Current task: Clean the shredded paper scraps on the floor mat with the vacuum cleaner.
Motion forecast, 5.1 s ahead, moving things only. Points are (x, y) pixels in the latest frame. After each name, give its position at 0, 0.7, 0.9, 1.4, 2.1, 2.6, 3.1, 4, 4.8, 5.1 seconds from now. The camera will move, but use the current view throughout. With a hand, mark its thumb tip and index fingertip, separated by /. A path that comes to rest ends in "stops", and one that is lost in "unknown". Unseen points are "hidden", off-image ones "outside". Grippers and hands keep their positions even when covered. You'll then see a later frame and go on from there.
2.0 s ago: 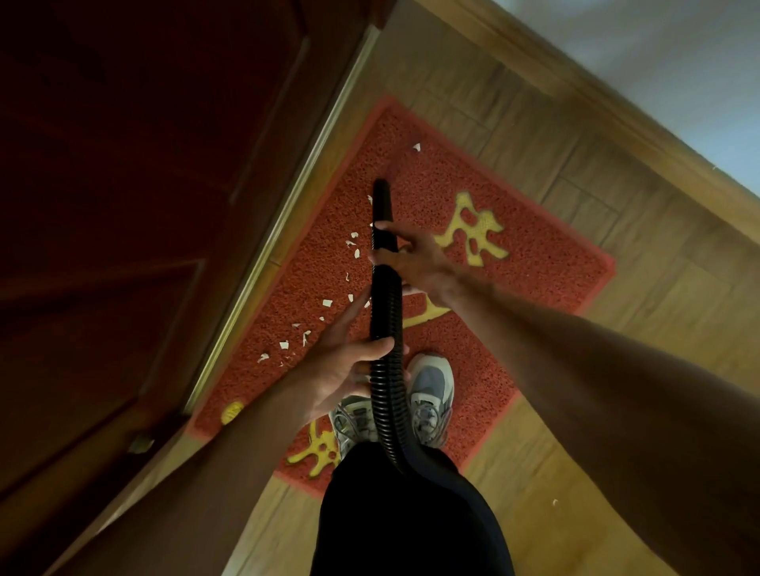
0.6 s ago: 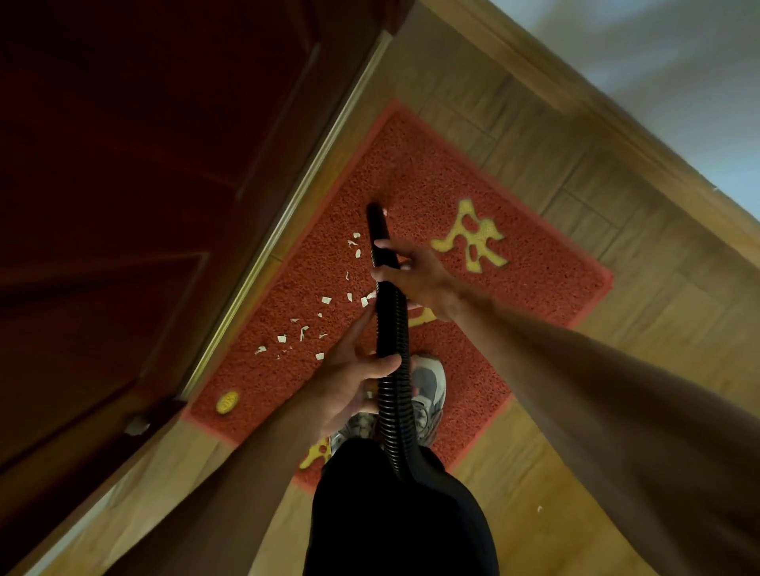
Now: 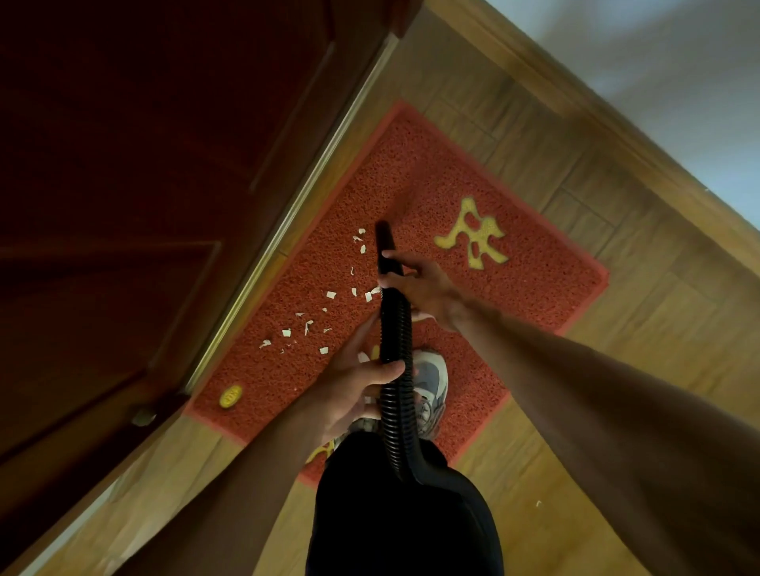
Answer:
black ribbed vacuum hose: (397, 368) (376, 411) (380, 415) (372, 433) (396, 479) (365, 472) (332, 488) (384, 466) (325, 525) (294, 535)
left hand: (410, 371)/(397, 308) (386, 401)/(382, 336) (392, 406)/(388, 339) (385, 425)/(379, 359) (412, 485)/(393, 411) (371, 465)/(356, 399) (333, 479)/(323, 411) (393, 463)/(379, 393) (324, 527)/(316, 448) (291, 545)/(292, 471)
right hand: (380, 278)/(382, 253) (366, 305)/(371, 281) (377, 307)/(384, 283) (375, 328)/(381, 301) (381, 372)/(382, 341) (347, 360)/(351, 327) (320, 374)/(325, 340) (376, 353)/(383, 320) (313, 413)/(319, 377) (281, 425)/(287, 386)

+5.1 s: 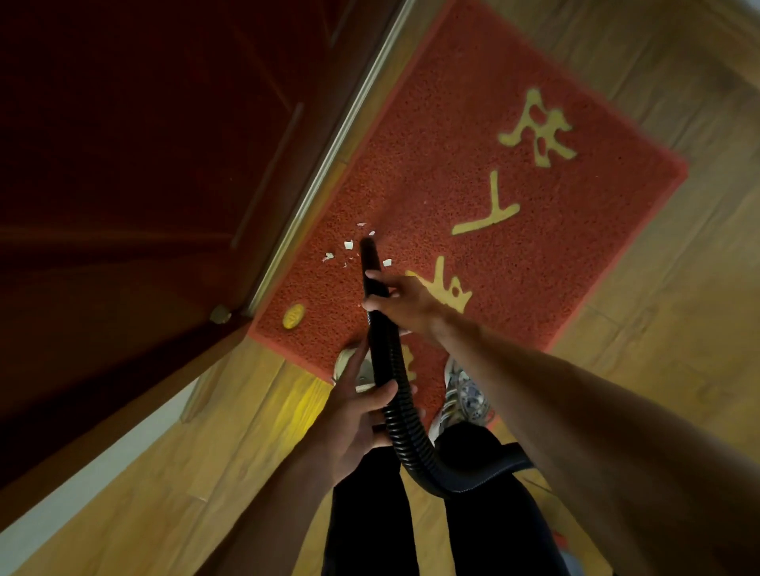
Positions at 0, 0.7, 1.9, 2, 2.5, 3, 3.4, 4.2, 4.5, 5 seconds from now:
black ribbed vacuum hose: (395, 401) (391, 402) (371, 412) (370, 416) (401, 429) (373, 422) (377, 433) (375, 421) (378, 440) (393, 465)
left hand: (404, 392)/(389, 335) (403, 395)/(387, 341) (379, 406)/(369, 350) (373, 410)/(367, 351) (409, 419)/(397, 359) (376, 412)/(362, 353) (381, 429)/(368, 367) (376, 408)/(364, 355) (380, 436)/(370, 378) (397, 468)/(382, 407)
right hand: (368, 303)/(367, 272) (356, 313)/(355, 281) (346, 316)/(350, 286) (346, 318)/(350, 286) (383, 326)/(394, 296) (344, 319)/(348, 286) (349, 332)/(353, 297) (346, 319)/(352, 286) (355, 346)/(358, 312) (361, 370)/(361, 336)

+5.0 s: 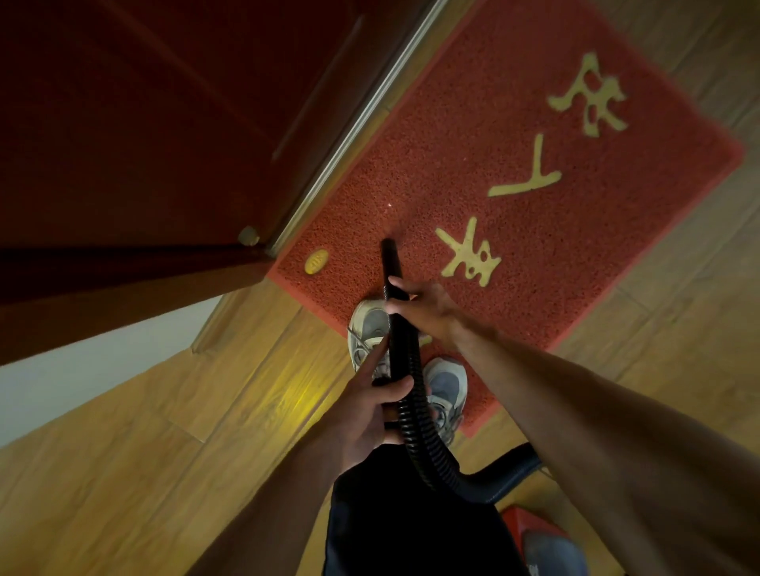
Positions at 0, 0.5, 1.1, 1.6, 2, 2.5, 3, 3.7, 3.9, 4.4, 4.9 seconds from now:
black ribbed vacuum hose: (411, 398) (420, 424) (398, 434) (414, 436) (400, 423) (406, 366) (413, 372) (446, 384) (485, 365) (493, 339) (490, 330)
left hand: (420, 390)/(407, 337) (431, 421)/(414, 364) (405, 433)/(395, 378) (426, 437)/(411, 379) (406, 420)/(399, 365) (408, 343)/(392, 291) (418, 352)/(398, 300) (451, 370)/(427, 310) (450, 340)/(440, 311) (377, 280)/(374, 277) (386, 260)/(384, 260)
right hand: (386, 305)/(388, 276) (387, 326)/(388, 293) (371, 338)/(375, 305) (390, 341)/(395, 309) (375, 325)/(382, 293) (378, 259)/(384, 232) (385, 264)/(391, 236) (429, 288)/(432, 244) (444, 286)/(438, 241) (463, 281)/(459, 240) (461, 283)/(458, 241)

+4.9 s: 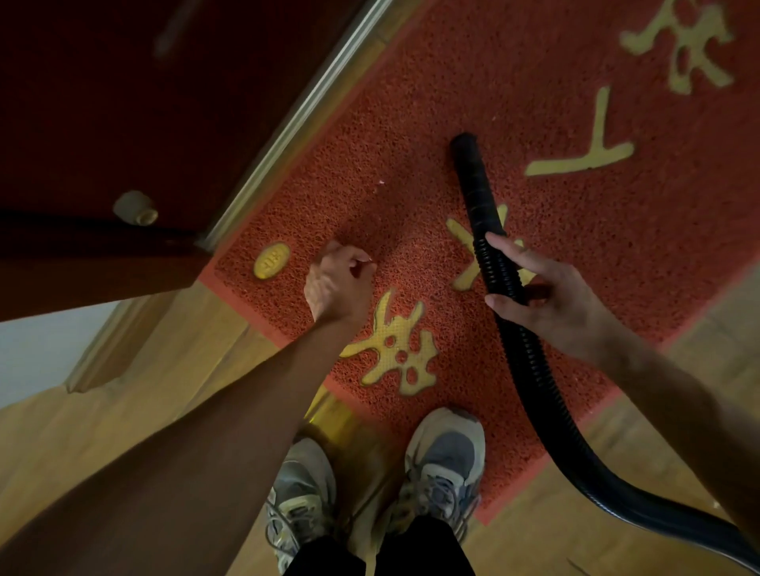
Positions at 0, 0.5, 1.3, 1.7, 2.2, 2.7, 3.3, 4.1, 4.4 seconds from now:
black ribbed vacuum hose: (537, 382) (535, 385) (541, 382) (537, 374) (533, 368) (526, 378) (505, 460) (410, 531) (432, 507)
left hand: (373, 263)/(370, 261) (363, 258)/(368, 263) (385, 214)/(386, 214) (378, 188)/(375, 176) (379, 179)/(380, 183) (361, 187)/(368, 190) (415, 296)/(415, 267) (420, 502)/(390, 370) (445, 472)/(411, 335)
right hand: (487, 300)/(485, 234) (487, 304)/(485, 238) (491, 308)/(489, 242) (491, 306)/(489, 238) (491, 307)/(492, 241) (480, 310)/(483, 243) (462, 325)/(464, 259) (362, 302)/(376, 254) (387, 278)/(400, 228)

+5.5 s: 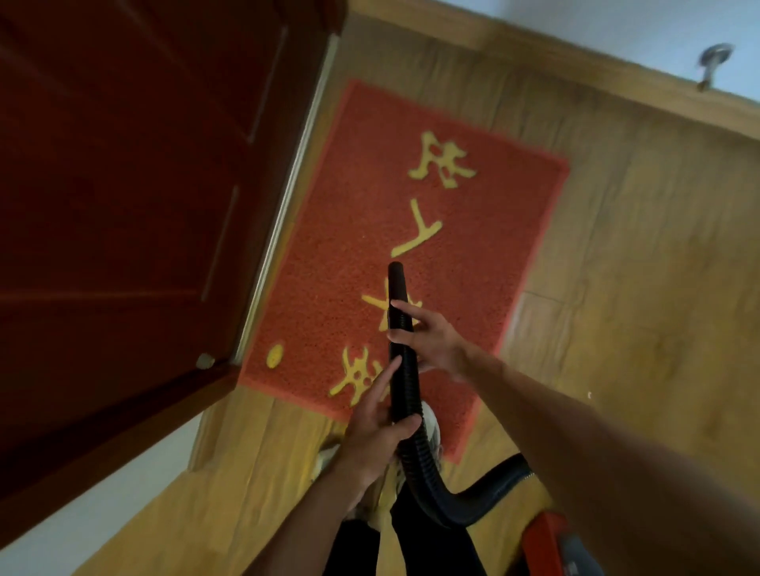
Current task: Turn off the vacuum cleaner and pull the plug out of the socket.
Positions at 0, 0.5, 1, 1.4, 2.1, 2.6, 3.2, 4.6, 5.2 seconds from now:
black ribbed vacuum hose: (413, 442) (534, 535) outside outside outside outside outside outside outside
left hand: (419, 420)/(407, 360) (530, 495)/(573, 436) outside outside outside outside outside outside outside
right hand: (389, 334)/(390, 304) (549, 390)/(564, 358) outside outside outside outside outside outside outside

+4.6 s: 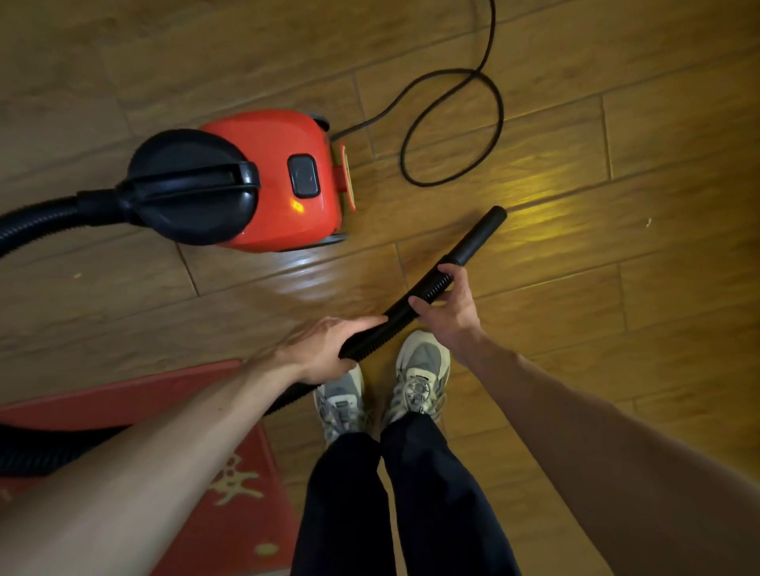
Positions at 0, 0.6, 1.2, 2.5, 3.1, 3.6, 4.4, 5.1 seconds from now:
left hand: (351, 355)/(388, 310) (365, 333)/(356, 265) unknown
right hand: (411, 300)/(435, 271) (419, 301)/(449, 259) unknown

